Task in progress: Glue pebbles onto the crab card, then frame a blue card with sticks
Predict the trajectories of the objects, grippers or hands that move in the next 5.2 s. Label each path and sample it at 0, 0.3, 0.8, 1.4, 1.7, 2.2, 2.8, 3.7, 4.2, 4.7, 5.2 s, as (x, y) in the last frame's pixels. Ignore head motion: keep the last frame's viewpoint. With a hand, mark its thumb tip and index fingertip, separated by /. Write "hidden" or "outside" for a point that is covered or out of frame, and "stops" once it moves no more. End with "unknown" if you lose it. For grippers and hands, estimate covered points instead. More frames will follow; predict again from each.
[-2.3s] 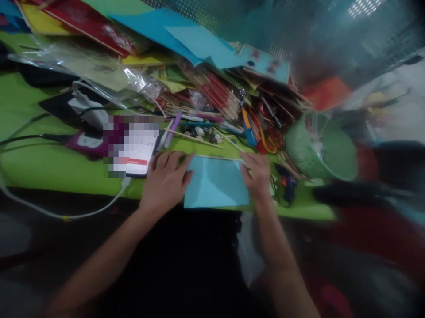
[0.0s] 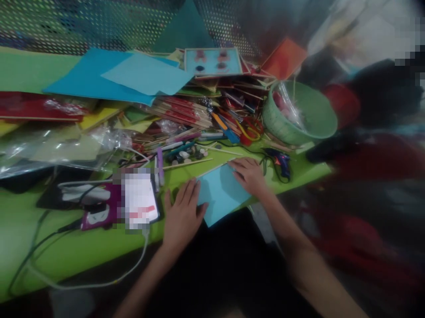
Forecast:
thin wooden stick: (226, 151) (226, 151) (226, 151) (226, 151) (226, 151) (226, 151) (226, 151) (226, 151) (221, 156) (238, 141) (225, 151)
left hand: (204, 202)/(202, 180) (205, 201)/(202, 179) (205, 200)/(201, 181) (201, 203)/(200, 188) (202, 203)/(202, 186) (203, 203)/(202, 186) (207, 217)/(212, 208) (202, 184)/(201, 174) (201, 184)/(200, 173) (214, 174)/(215, 169) (199, 167)/(201, 170)
right hand: (233, 172)/(226, 162) (230, 173)/(224, 162) (230, 172)/(224, 161) (234, 182)/(228, 169) (223, 178)/(215, 167) (222, 178)/(215, 167) (228, 193)/(219, 180) (233, 149)/(231, 152) (234, 156)/(230, 157) (225, 160)/(228, 155) (234, 148)/(236, 142)

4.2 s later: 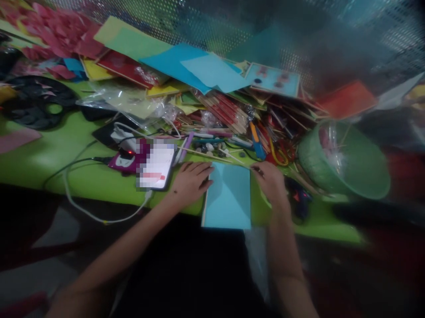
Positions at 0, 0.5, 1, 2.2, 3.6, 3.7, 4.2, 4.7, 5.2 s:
thin wooden stick: (242, 163) (266, 155) (248, 159) (226, 163) (237, 164) (238, 164) (239, 162) (256, 162) (251, 156)
left hand: (211, 179)/(216, 170) (229, 174)/(231, 171) (218, 163)/(218, 167) (207, 164)/(210, 164) (212, 168)/(215, 167) (212, 168)/(215, 167) (214, 165)/(217, 160) (249, 170)/(249, 170) (242, 161)/(242, 165)
right hand: (254, 169)/(250, 169) (245, 167)/(250, 164) (259, 160)/(264, 155) (235, 166)/(234, 168) (252, 168)/(249, 169) (252, 168)/(249, 169) (255, 168)/(253, 169) (259, 168)/(258, 169) (257, 153)/(255, 154)

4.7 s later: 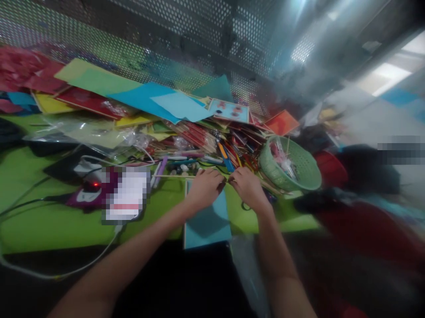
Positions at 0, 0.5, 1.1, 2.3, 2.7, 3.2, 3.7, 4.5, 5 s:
thin wooden stick: (225, 175) (221, 171) (209, 157) (203, 153) (204, 155) (204, 153) (206, 156) (209, 158) (210, 159)
orange-handled cutters: (222, 150) (222, 150) (228, 144) (254, 144) (223, 155) (227, 158) (216, 165) (220, 162) (223, 162)
left hand: (222, 183)/(222, 183) (215, 176)/(215, 180) (204, 161)/(206, 165) (203, 157)/(202, 160) (206, 158)/(205, 161) (205, 157)/(205, 160) (205, 159)/(204, 164) (206, 163)/(203, 166) (206, 164)/(202, 170)
right hand: (231, 180)/(230, 182) (226, 167)/(225, 169) (228, 150)/(227, 148) (253, 153)/(255, 146) (225, 165)/(226, 154) (219, 162)/(218, 150) (211, 172)/(208, 162) (213, 168)/(211, 163) (215, 167)/(214, 165)

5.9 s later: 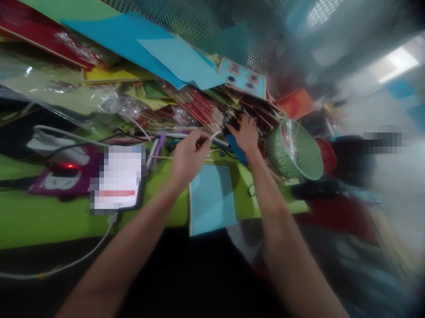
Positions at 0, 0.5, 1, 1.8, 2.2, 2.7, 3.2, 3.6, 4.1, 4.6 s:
thin wooden stick: (212, 136) (214, 137) (197, 161) (212, 173) (210, 167) (205, 166) (206, 165) (225, 160) (211, 165) (224, 162)
left hand: (210, 140)/(210, 143) (210, 145)/(214, 140) (196, 166)/(192, 171) (201, 175)/(200, 177) (188, 178)/(190, 172) (192, 183)/(195, 172) stops
right hand: (230, 123)/(241, 116) (275, 179)/(272, 177) (253, 174)/(249, 172) (222, 173)/(221, 173) (219, 168)/(215, 168) (214, 167)/(210, 167) (212, 165)/(208, 164) (236, 159)/(233, 159) (227, 165)/(224, 167) (244, 163)/(241, 159)

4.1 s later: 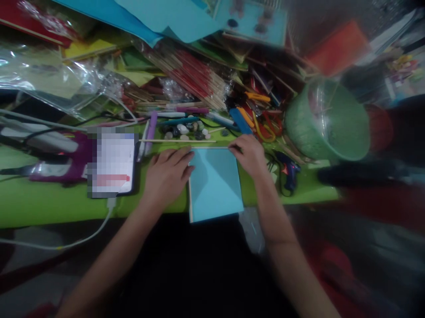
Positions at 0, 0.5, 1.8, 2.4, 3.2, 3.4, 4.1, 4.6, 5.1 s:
thin wooden stick: (212, 148) (227, 144) hidden hidden hidden hidden hidden hidden hidden
dark blue hot glue gun: (288, 169) (288, 169) (288, 157) (220, 153) (216, 153) (216, 153) (218, 152) stops
left hand: (191, 166)/(197, 155) (190, 166)/(194, 154) (190, 174)/(195, 162) stops
right hand: (232, 146)/(228, 149) (251, 143)/(248, 138) (287, 171)/(280, 167) (214, 160)/(218, 166) (208, 160)/(218, 167) (208, 160)/(219, 170) (212, 159)/(222, 171) stops

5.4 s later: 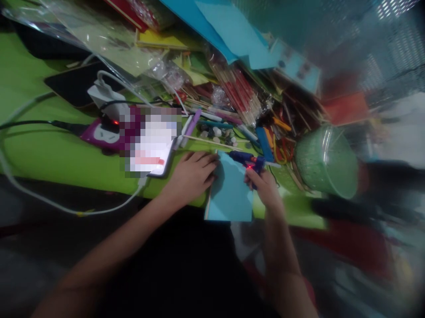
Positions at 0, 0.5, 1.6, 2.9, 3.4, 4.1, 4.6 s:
dark blue hot glue gun: (250, 163) (252, 163) (254, 165) (257, 164) (259, 165) (265, 166) (259, 166)
right hand: (245, 167)/(246, 179) (246, 167)/(247, 180) (249, 169)/(250, 182) (253, 170)/(254, 184) (255, 171)/(255, 184) (259, 171)/(258, 182) (255, 171)/(256, 185)

